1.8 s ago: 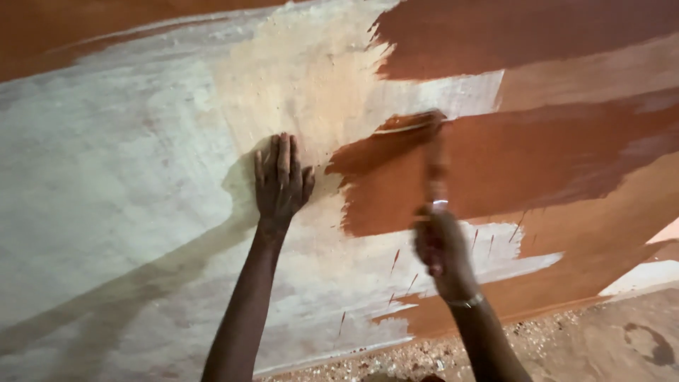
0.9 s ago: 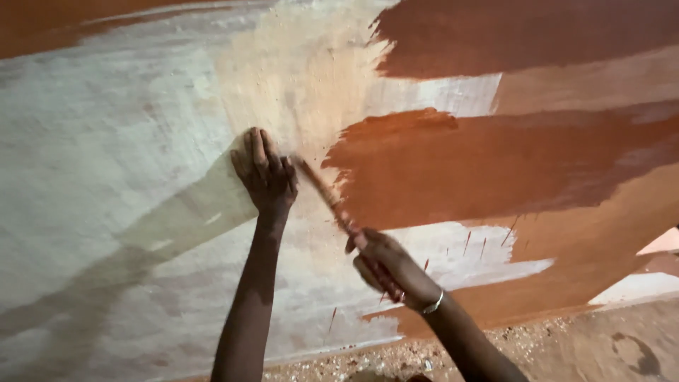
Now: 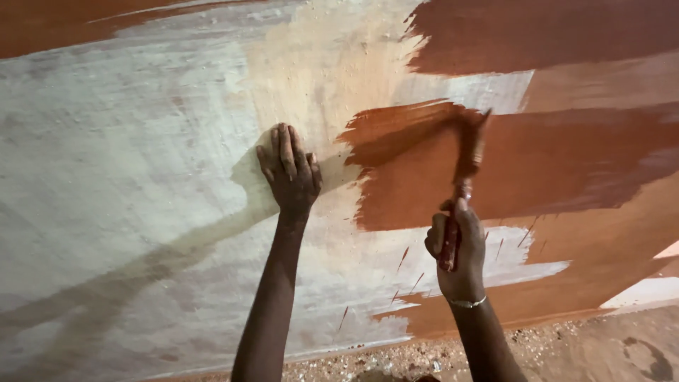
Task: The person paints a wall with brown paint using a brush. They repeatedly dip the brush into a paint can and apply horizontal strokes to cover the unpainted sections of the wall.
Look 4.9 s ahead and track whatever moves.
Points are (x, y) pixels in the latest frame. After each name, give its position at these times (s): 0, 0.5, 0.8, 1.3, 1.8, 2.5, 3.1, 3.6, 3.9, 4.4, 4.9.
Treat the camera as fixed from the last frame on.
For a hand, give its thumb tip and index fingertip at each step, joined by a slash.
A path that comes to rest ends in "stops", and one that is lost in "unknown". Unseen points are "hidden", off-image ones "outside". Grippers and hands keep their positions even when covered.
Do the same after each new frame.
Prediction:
paintbrush with red handle: (463, 189) (424, 188) (509, 171) (553, 158) (483, 164) (492, 166) (423, 180) (345, 201) (476, 158) (398, 181) (547, 160)
left hand: (309, 151)/(290, 128) (312, 148)/(291, 124) (308, 143)/(284, 119) (366, 172)/(351, 145) (414, 201)/(401, 171) (386, 221)/(377, 191) (378, 231)/(369, 198) (381, 227)/(373, 195) (385, 224)/(376, 191) (419, 214)/(415, 180) (463, 209)/(456, 177)
right hand: (452, 200)/(435, 206) (437, 207)/(419, 207) (501, 187)/(486, 195) (547, 174)/(527, 182) (500, 190)/(486, 198) (498, 193)/(478, 191) (438, 203)/(425, 210) (366, 218)/(357, 231) (474, 189)/(459, 192) (422, 193)/(414, 199) (543, 181)/(532, 199)

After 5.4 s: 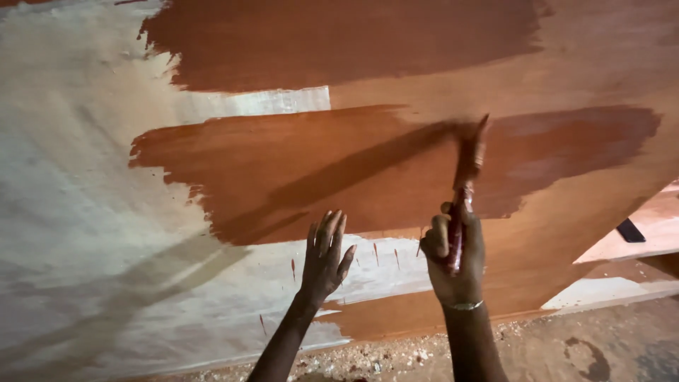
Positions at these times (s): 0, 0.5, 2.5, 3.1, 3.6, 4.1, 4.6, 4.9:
paintbrush with red handle: (464, 191) (376, 196) (255, 218) (280, 210) (360, 208) (314, 206) (257, 242) (438, 218)
left hand: (354, 246)/(342, 215) (361, 249)/(350, 219) (337, 247)/(326, 214) (324, 249)/(315, 215) (308, 271)/(297, 239) (296, 273)/(284, 243) (307, 275)/(296, 238) (318, 274)/(306, 242)
right hand: (456, 201)/(439, 207) (385, 215)/(386, 235) (280, 237)/(271, 246) (294, 233)/(282, 249) (349, 221)/(341, 238) (316, 231)/(313, 249) (274, 264)/(269, 268) (432, 222)/(423, 241)

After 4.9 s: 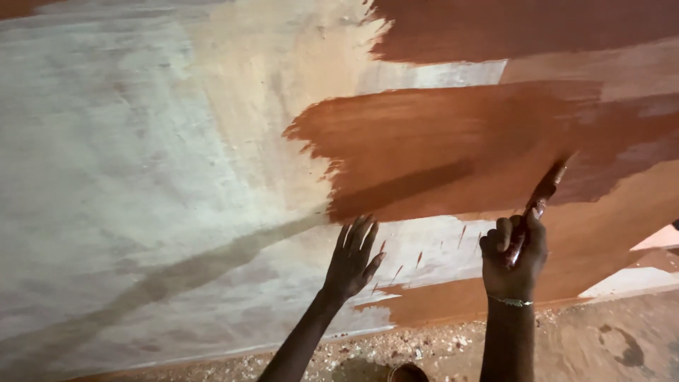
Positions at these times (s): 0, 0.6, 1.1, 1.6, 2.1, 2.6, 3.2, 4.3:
paintbrush with red handle: (538, 205) (565, 188) (403, 195) (477, 175) (592, 180) (558, 197) (388, 234) (487, 234)
left hand: (384, 253)/(376, 221) (423, 232)/(418, 198) (448, 236)/(434, 199) (447, 240)/(442, 206) (445, 238)/(440, 207) (445, 246)/(439, 216) (427, 253)/(417, 218) (381, 270)/(379, 240)
right hand: (528, 209)/(518, 227) (557, 202)/(556, 232) (420, 214)/(415, 224) (491, 190)/(487, 204) (586, 195)/(574, 215) (562, 218)/(541, 218) (406, 250)/(403, 263) (479, 248)/(473, 262)

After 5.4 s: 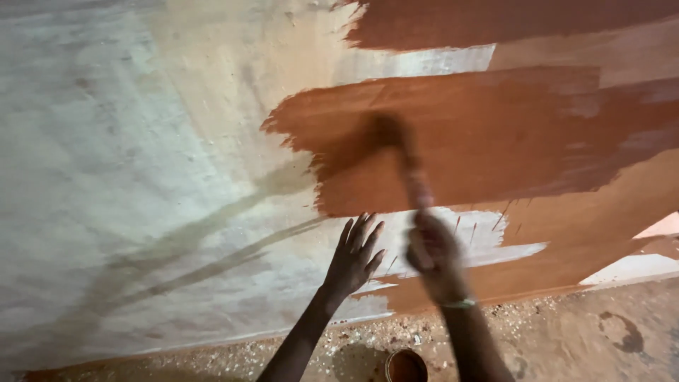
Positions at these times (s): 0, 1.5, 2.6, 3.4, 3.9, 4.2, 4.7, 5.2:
paintbrush with red handle: (418, 191) (484, 184) (348, 228) (361, 205) (385, 187) (461, 175) (365, 233) (473, 216)
left hand: (382, 254)/(380, 225) (368, 257)/(364, 228) (382, 247)/(387, 217) (395, 247)/(391, 216) (402, 246)/(399, 218) (403, 247)/(401, 219) (409, 257)/(401, 223) (411, 262)/(413, 234)
right hand: (422, 231)/(411, 238) (472, 204)/(463, 221) (376, 249)/(376, 255) (397, 235)/(391, 246) (400, 214)/(397, 232) (470, 209)/(455, 212) (402, 262)/(396, 267) (472, 240)/(470, 257)

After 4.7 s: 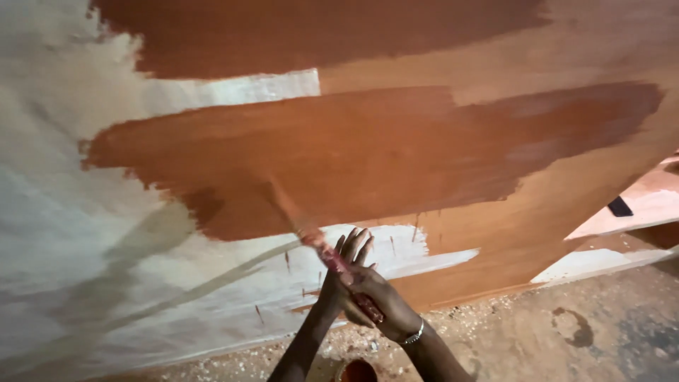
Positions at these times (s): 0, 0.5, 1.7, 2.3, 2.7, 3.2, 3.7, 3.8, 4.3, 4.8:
paintbrush with red handle: (321, 247) (434, 224) (447, 260) (393, 259) (396, 260) (475, 248) (386, 269) (448, 251) (373, 269) (454, 264)
left hand: (375, 267)/(366, 232) (380, 271)/(379, 243) (348, 284)/(341, 257) (343, 290)/(337, 264) (347, 286)/(341, 259) (355, 288)/(352, 260) (377, 287)/(374, 260) (378, 287)/(376, 261) (383, 286)/(379, 259) (385, 285)/(382, 259)
right hand: (359, 275)/(354, 281) (434, 248)/(432, 267) (447, 285)/(434, 288) (410, 281)/(401, 288) (397, 284)/(393, 300) (474, 269)/(467, 282) (415, 290)/(411, 299) (458, 276)/(455, 289) (398, 297)/(397, 308) (449, 287)/(445, 303)

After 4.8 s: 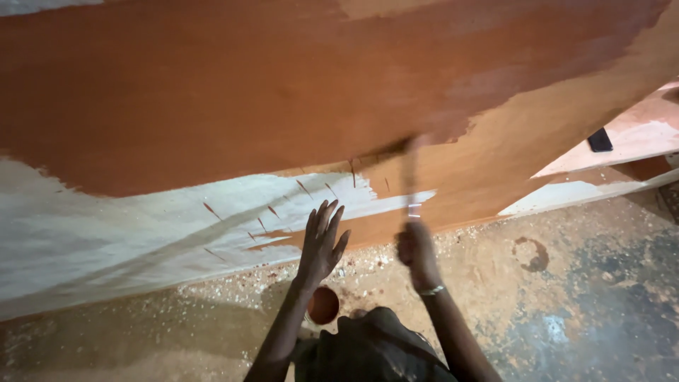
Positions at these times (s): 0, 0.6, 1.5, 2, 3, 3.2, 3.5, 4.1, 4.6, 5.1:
paintbrush with red handle: (412, 198) (462, 204) (354, 193) (398, 158) (440, 149) (516, 150) (303, 196) (231, 153) (298, 125) (110, 165)
left hand: (348, 231)/(341, 206) (344, 228)/(337, 203) (358, 215)/(356, 189) (366, 209)/(363, 185) (364, 197)/(359, 170) (349, 206)/(343, 180) (343, 209)/(335, 187) (279, 210)/(269, 183) (245, 222)/(237, 197) (228, 244)/(220, 224)
right hand: (410, 222)/(408, 238) (447, 219)/(440, 235) (398, 214)/(395, 227) (407, 189)/(402, 206) (457, 186)/(442, 184) (495, 170)/(484, 182) (351, 209)/(348, 224) (249, 199)/(259, 219) (294, 158)/(282, 175) (139, 194)/(146, 219)

